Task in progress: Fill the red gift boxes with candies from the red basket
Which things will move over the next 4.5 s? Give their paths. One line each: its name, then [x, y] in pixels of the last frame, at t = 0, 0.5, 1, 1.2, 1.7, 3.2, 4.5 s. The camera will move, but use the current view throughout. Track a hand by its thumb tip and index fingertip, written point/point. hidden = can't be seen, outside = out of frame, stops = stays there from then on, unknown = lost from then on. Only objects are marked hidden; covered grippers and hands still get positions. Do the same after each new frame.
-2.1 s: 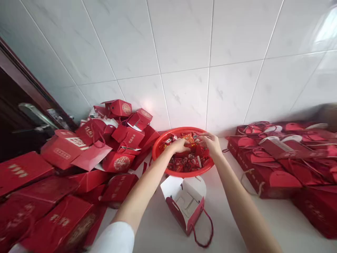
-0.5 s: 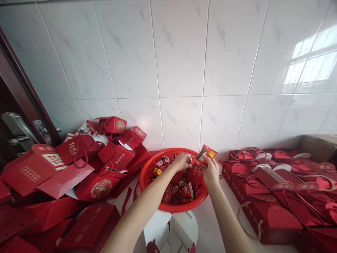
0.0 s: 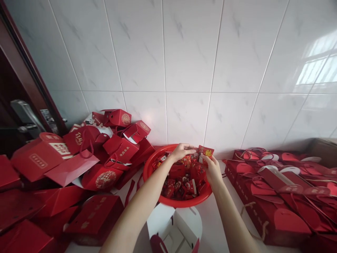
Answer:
bunch of candies with red and yellow packet: [205, 154] [204, 155] [209, 153] [210, 153] [203, 157] [203, 157] [199, 161]
left hand: [198, 153]/[197, 150] [185, 155]/[183, 155] [198, 168]/[200, 165] [199, 151]/[198, 152] [195, 160]/[187, 163] [164, 194]/[165, 190] [188, 161]/[190, 153]
right hand: [201, 154]/[203, 153] [199, 154]/[201, 155] [206, 152]/[207, 152] [206, 153]/[207, 153] [198, 157]/[199, 155] [199, 155]/[199, 155] [196, 160]/[195, 157]

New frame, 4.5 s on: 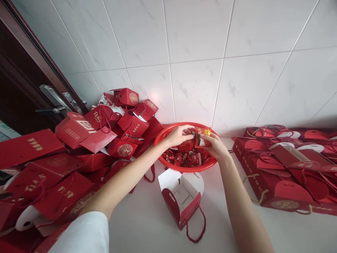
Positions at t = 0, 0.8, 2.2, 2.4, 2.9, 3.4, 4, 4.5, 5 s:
red gift box with rope handle: [182, 199] [182, 199] [182, 199] [182, 199] [182, 199] [182, 199] [183, 200] [191, 208] [193, 216]
bunch of candies with red and yellow packet: [203, 136] [207, 135] [206, 141] [206, 141] [207, 141] [207, 142] [198, 158] [191, 189] [190, 195]
left hand: [193, 137]/[195, 129] [183, 155]/[183, 154] [175, 167]/[180, 165] [177, 163]/[184, 164] [181, 148]/[186, 150] [183, 147]/[188, 148] [172, 190]/[169, 186] [168, 215]/[182, 190] [171, 214]/[184, 197]
right hand: [200, 135]/[199, 132] [203, 132]/[205, 131] [202, 139]/[201, 135] [201, 139]/[202, 135] [202, 139]/[201, 135] [205, 140]/[202, 136] [193, 161]/[187, 154] [189, 201]/[190, 199] [190, 211]/[191, 211]

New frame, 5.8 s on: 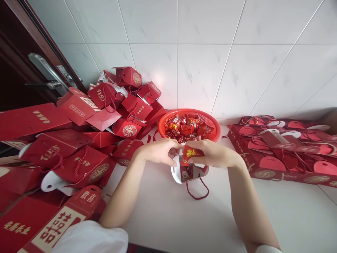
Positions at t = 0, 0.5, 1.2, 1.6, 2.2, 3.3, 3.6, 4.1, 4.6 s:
red gift box with rope handle: [190, 169] [189, 167] [190, 168] [190, 169] [191, 170] [192, 173] [192, 173] [194, 173] [198, 175]
bunch of candies with red and yellow packet: [192, 154] [187, 164] [188, 166] [188, 167] [191, 170] hidden hidden hidden hidden
left hand: [175, 166]/[184, 157] [174, 166]/[185, 149] [175, 166]/[186, 149] [174, 167]/[186, 149] [176, 168]/[188, 153] [189, 172]/[189, 161] [191, 172]/[195, 164] [195, 176]/[195, 162] [193, 165]/[197, 163]
right hand: [190, 160]/[186, 158] [193, 168]/[189, 168] [192, 159]/[195, 167] [193, 158]/[192, 167] [194, 177]/[192, 179] [203, 168]/[198, 163] [206, 167]/[200, 162] [209, 173]/[214, 185] [217, 166]/[212, 163]

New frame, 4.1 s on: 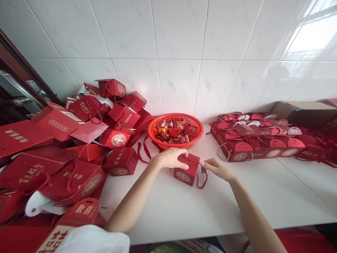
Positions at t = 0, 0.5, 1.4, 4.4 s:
red gift box with rope handle: [186, 169] [190, 169] [199, 172] hidden
left hand: [188, 169]/[185, 159] [184, 160]/[187, 158] unknown
right hand: [198, 164]/[204, 174] [202, 153]/[199, 153] [202, 150]/[201, 149] [235, 146]/[230, 143]

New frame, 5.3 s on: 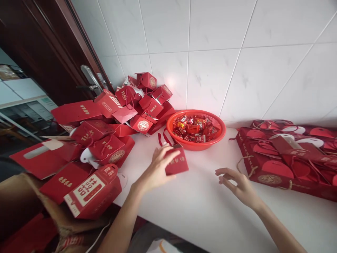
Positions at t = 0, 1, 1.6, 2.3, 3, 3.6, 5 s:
small red gift box with gold emblem: [175, 160] [201, 166] [193, 157] [190, 162] [185, 167] [187, 163] [187, 163]
left hand: [172, 173]/[179, 153] [198, 164]/[201, 159] [195, 153]/[196, 152] [175, 154]/[186, 150] [167, 165]/[177, 150] [175, 137]/[175, 132] [199, 134]/[187, 133]
right hand: [219, 176]/[216, 175] [216, 174]/[215, 182] [199, 168]/[199, 173] [199, 171]/[200, 153] [196, 175]/[198, 153] [210, 135]/[208, 136] [203, 119]/[204, 121]

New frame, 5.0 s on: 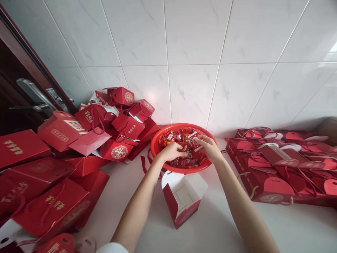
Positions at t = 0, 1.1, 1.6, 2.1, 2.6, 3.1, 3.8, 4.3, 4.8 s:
bunch of red and white wrapped candies: [196, 141] [200, 139] stops
left hand: [192, 155]/[177, 155] [182, 159]/[189, 151] [185, 157]/[186, 156] [186, 168]/[193, 150] [188, 168]/[188, 166] unknown
right hand: [194, 138]/[195, 139] [200, 134]/[202, 138] stops

